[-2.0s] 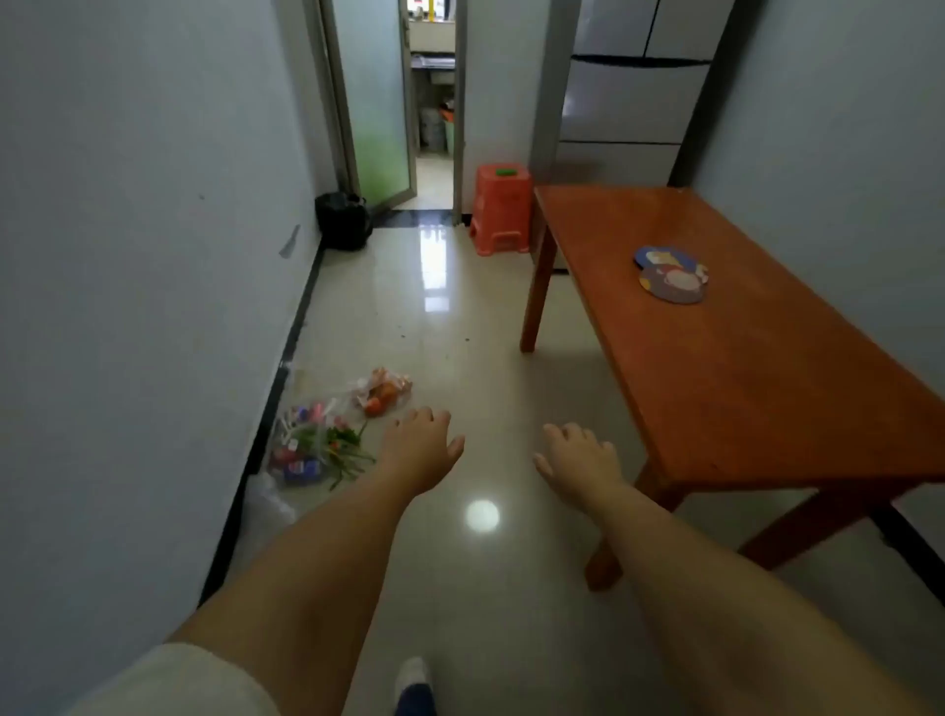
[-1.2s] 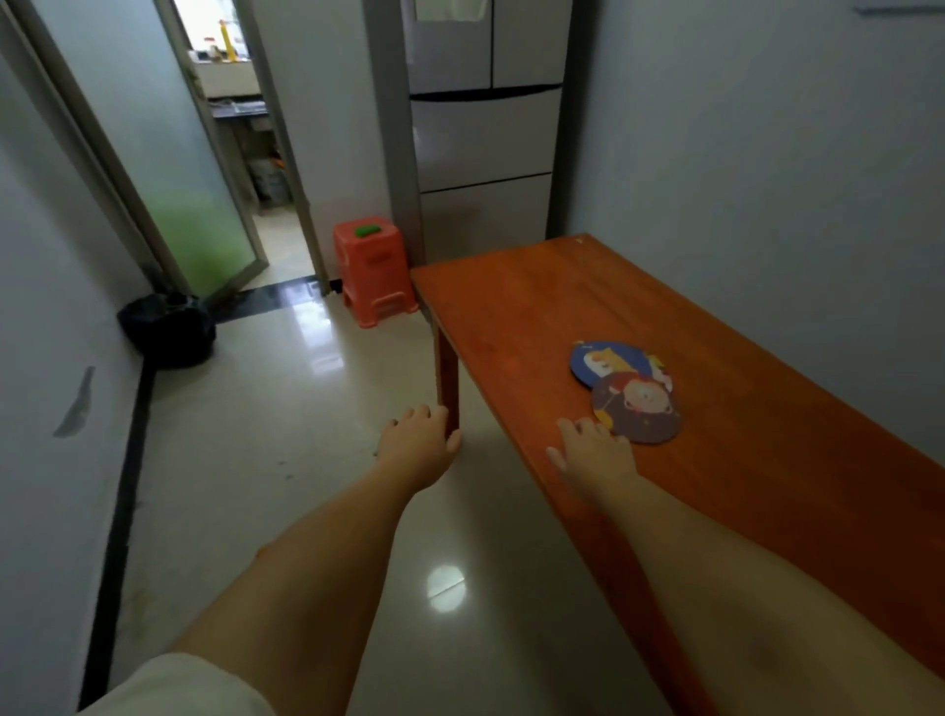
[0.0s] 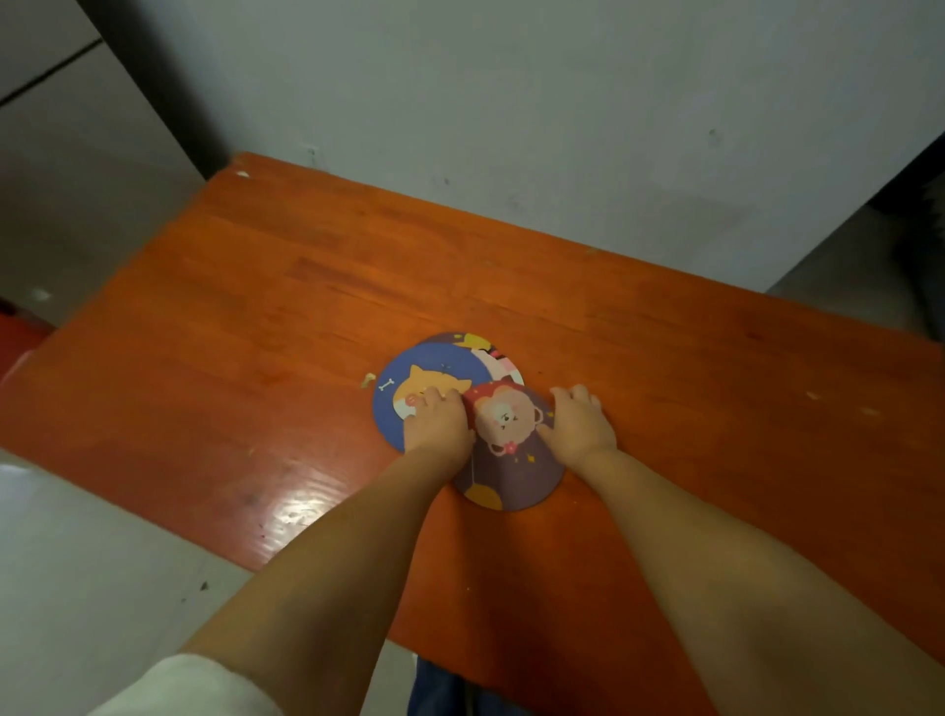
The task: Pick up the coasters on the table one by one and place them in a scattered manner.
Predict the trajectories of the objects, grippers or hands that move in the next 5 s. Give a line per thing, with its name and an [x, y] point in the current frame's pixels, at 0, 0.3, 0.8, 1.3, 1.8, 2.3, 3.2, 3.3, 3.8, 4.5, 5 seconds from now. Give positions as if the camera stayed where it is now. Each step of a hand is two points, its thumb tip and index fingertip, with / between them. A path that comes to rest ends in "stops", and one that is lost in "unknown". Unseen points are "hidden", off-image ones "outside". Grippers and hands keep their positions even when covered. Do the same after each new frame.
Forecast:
purple coaster with pink bear: [505, 447] [508, 450] [461, 437] [288, 402] [171, 401] [192, 404] stops
blue coaster with shiba dog: [425, 391] [425, 391] [425, 391] [425, 391] [425, 391] [425, 391] [437, 403] [435, 402] [442, 399] [635, 579] [643, 589]
left hand: [468, 428]/[448, 401] [460, 430]/[444, 407] [406, 406]/[402, 418] [243, 379]/[223, 389] [154, 371]/[123, 375] [171, 379]/[164, 360] [393, 377]/[384, 361] [399, 380]/[387, 362] [391, 377]/[387, 373] [572, 527]/[568, 527] [577, 540]/[571, 532]
right hand: [541, 421]/[555, 387] [547, 424]/[558, 403] [519, 400]/[517, 396] [362, 363]/[359, 358] [256, 379]/[244, 375] [253, 383]/[273, 371] [501, 395]/[513, 399] [493, 396]/[506, 402] [510, 395]/[511, 398] [720, 580]/[718, 578] [710, 586]/[724, 576]

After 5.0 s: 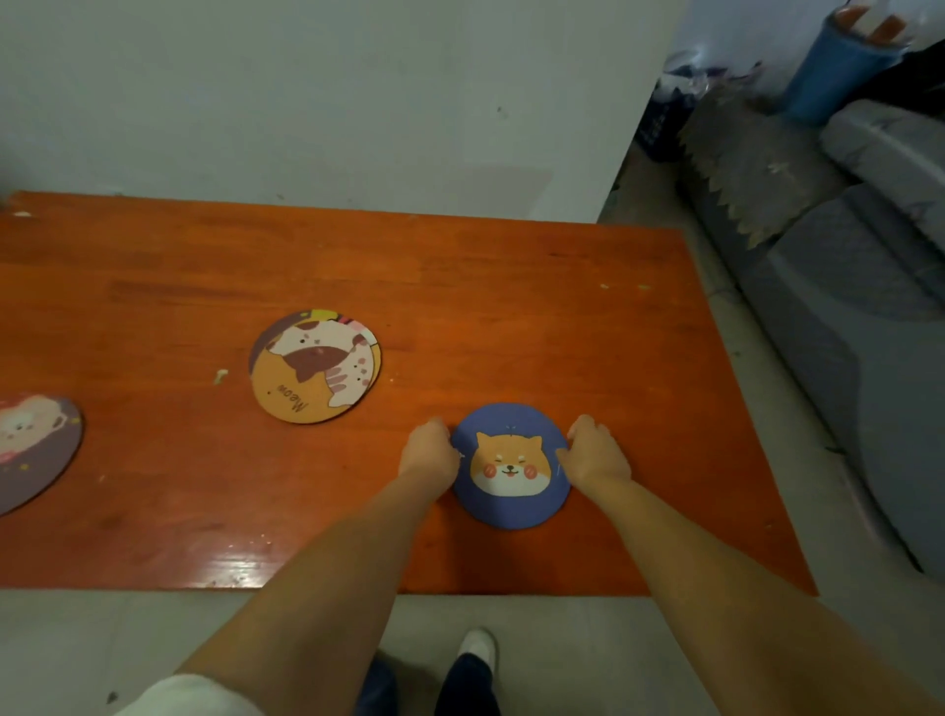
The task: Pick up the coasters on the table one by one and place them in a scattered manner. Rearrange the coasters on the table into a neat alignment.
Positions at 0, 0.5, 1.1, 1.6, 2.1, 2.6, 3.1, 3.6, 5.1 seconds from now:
orange Meow coaster with cats: [313, 371] [313, 371] [305, 371] [366, 362] [635, 481] [825, 520] outside [888, 313] [666, 362]
left hand: [451, 450]/[446, 446] [328, 375]/[313, 388] [257, 372]/[249, 372] [332, 344]/[317, 342] [563, 424]/[562, 429] [729, 450]/[724, 449] [844, 357]/[841, 354] [801, 315]/[813, 315] [648, 412]/[632, 427]
right hand: [561, 447]/[572, 437] [446, 368]/[450, 364] [371, 359]/[386, 353] [440, 356]/[437, 355] [697, 473]/[704, 477] [888, 526]/[903, 528] outside [904, 292]/[912, 293] [632, 327]/[631, 321]

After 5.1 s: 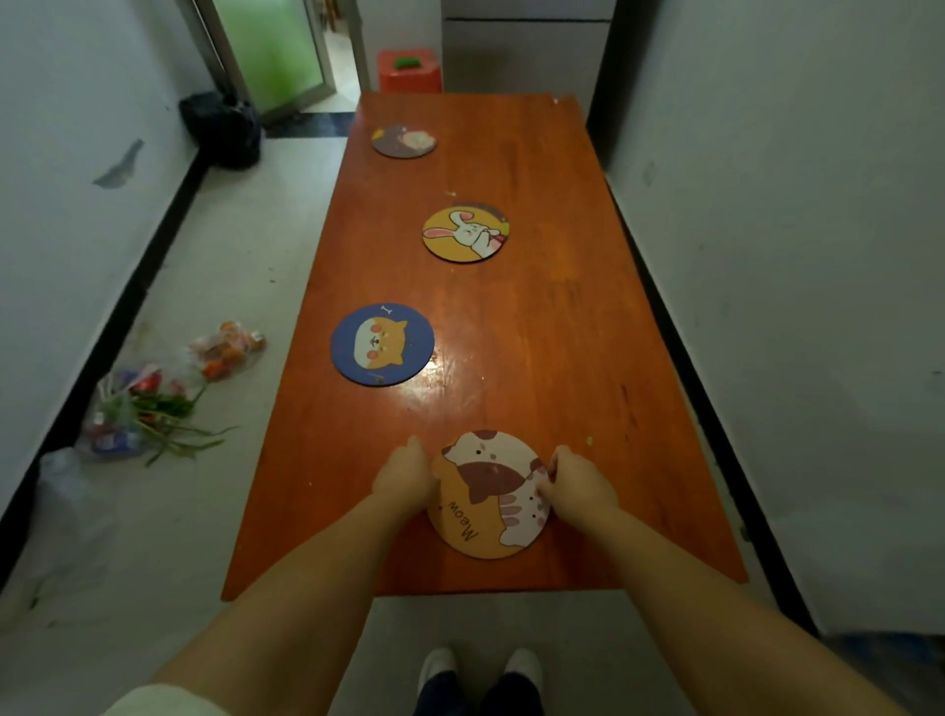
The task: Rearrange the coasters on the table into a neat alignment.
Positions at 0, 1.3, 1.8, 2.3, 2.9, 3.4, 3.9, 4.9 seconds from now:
yellow coaster with white rabbit: [464, 233] [464, 233] [464, 233] [464, 233] [466, 234] [474, 222] [568, 292] [591, 318]
left hand: [433, 474]/[421, 460] [823, 342]/[807, 350] [673, 246]/[676, 255] [513, 250]/[516, 255] [454, 270]/[440, 283] [463, 258]/[456, 263] [559, 338]/[557, 337] [554, 358]/[535, 375]
right hand: [539, 469]/[550, 473] [926, 356]/[922, 365] [744, 233]/[744, 240] [569, 207]/[569, 214] [473, 212]/[484, 201] [466, 203]/[479, 188] [546, 270]/[559, 253] [550, 275]/[543, 277]

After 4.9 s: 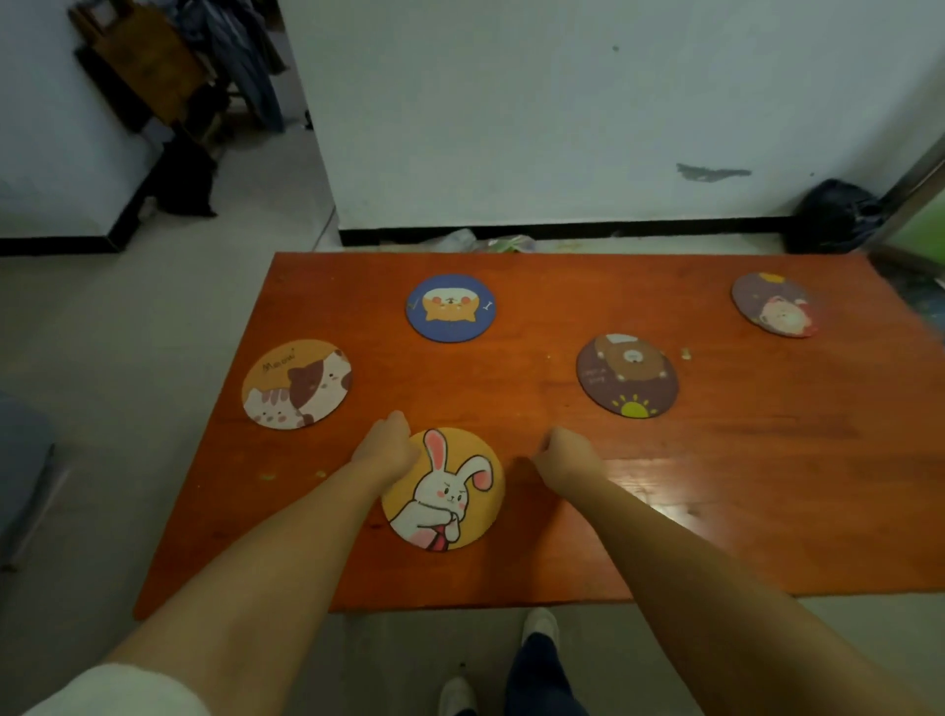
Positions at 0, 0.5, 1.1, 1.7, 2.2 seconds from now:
dark coaster with brown bear and sun: [628, 375] [628, 375] [623, 380] [692, 391] [863, 457]
left hand: [412, 442]/[402, 429] [554, 374]/[549, 375] [574, 368]/[555, 369] [628, 367]/[638, 363] [781, 437]/[800, 433]
right hand: [541, 451]/[547, 450] [654, 382]/[657, 376] [658, 362]/[660, 376] [731, 379]/[741, 376] [891, 430]/[903, 430]

